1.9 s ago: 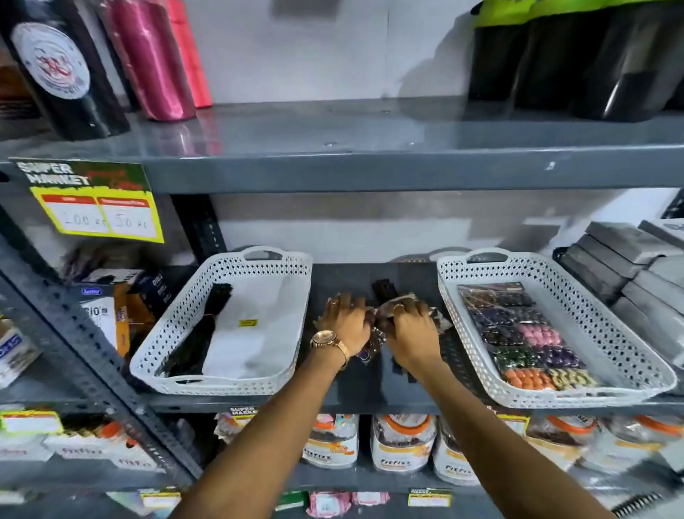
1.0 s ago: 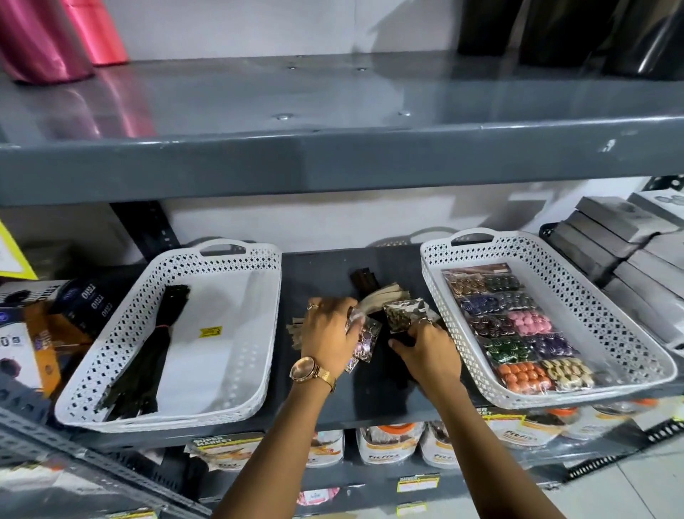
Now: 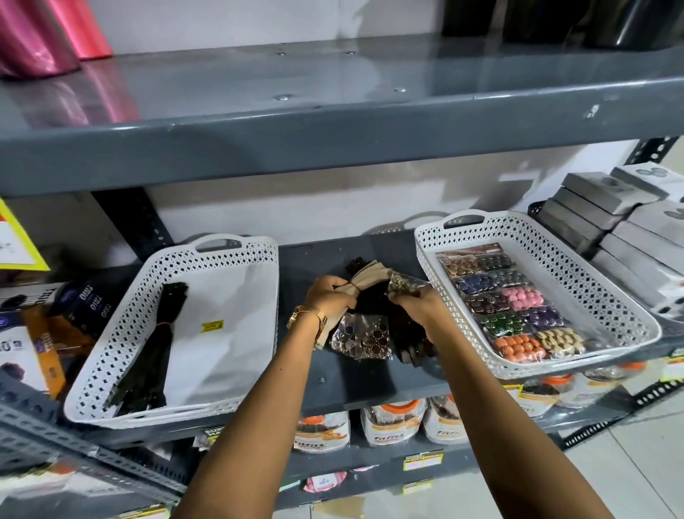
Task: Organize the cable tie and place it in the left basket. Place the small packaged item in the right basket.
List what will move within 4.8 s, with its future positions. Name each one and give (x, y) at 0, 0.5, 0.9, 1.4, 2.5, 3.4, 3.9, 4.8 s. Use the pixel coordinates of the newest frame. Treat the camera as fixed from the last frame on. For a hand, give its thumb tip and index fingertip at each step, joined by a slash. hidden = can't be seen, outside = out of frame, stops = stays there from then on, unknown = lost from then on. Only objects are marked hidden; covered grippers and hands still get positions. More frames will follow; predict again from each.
beige zipper bundle: (347, 292) (354, 285) (312, 293) (295, 322) (315, 317) (310, 328) stops
dark brown zipper bundle: (393, 316) (386, 285) (339, 302) (324, 322) (346, 325) (364, 316) stops
packet of gold buttons: (404, 284) (404, 284) (404, 284) (404, 284) (404, 284) (401, 283) (405, 258) (562, 335)
packet of blue buttons: (345, 336) (345, 336) (345, 336) (345, 336) (345, 336) (345, 336) (404, 298) (525, 347)
left hand: (360, 303)/(356, 290) (364, 263)/(352, 258) (332, 277)/(325, 281) (314, 299)/(305, 300) (326, 301)/(312, 300) (392, 316)/(381, 299) (392, 303)/(388, 298) (522, 338)/(509, 322)
right hand: (389, 300)/(399, 297) (388, 275)/(384, 271) (354, 293)/(355, 297) (349, 314)/(368, 281) (349, 321)/(352, 292) (410, 271)/(401, 265) (412, 254)/(410, 249) (566, 326)/(550, 316)

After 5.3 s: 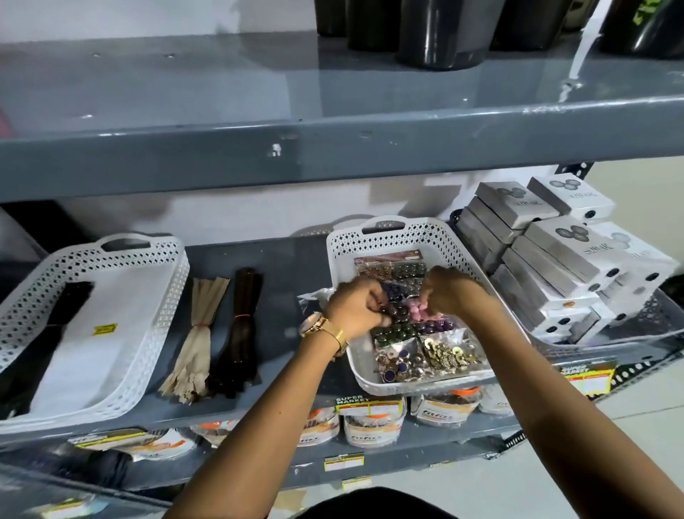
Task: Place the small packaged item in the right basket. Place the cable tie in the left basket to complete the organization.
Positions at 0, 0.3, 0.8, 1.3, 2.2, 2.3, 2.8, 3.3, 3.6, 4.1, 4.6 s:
beige zipper bundle: (199, 338) (199, 338) (199, 338) (199, 338) (199, 338) (199, 338) (199, 338) (199, 338) (198, 321) (214, 314) (113, 256)
dark brown zipper bundle: (239, 334) (239, 334) (239, 334) (239, 334) (239, 334) (239, 334) (239, 334) (239, 334) (232, 331) (235, 329) (119, 261)
packet of bronze ring buttons: (321, 337) (321, 337) (324, 340) (272, 290) (389, 325) (390, 327) stops
packet of pale pink buttons: (315, 301) (315, 301) (326, 306) (310, 267) (428, 313) (429, 315) (433, 323) (437, 323) stops
left hand: (390, 323)/(384, 304) (317, 293)/(310, 293) (326, 331)/(310, 316) (279, 279)/(269, 278) (396, 315)/(392, 301) (399, 319)/(393, 308) (405, 325)/(383, 303) (334, 274)/(325, 264) (218, 300)/(211, 290) (214, 332)/(202, 320) (97, 250)/(101, 238)
right hand: (425, 311)/(427, 301) (351, 274)/(344, 274) (326, 287)/(312, 276) (315, 260)/(316, 250) (429, 322)/(426, 318) (433, 328)/(432, 323) (428, 321)/(423, 310) (342, 267)/(335, 265) (242, 302)/(250, 300) (233, 325)/(252, 315) (132, 259)/(135, 224)

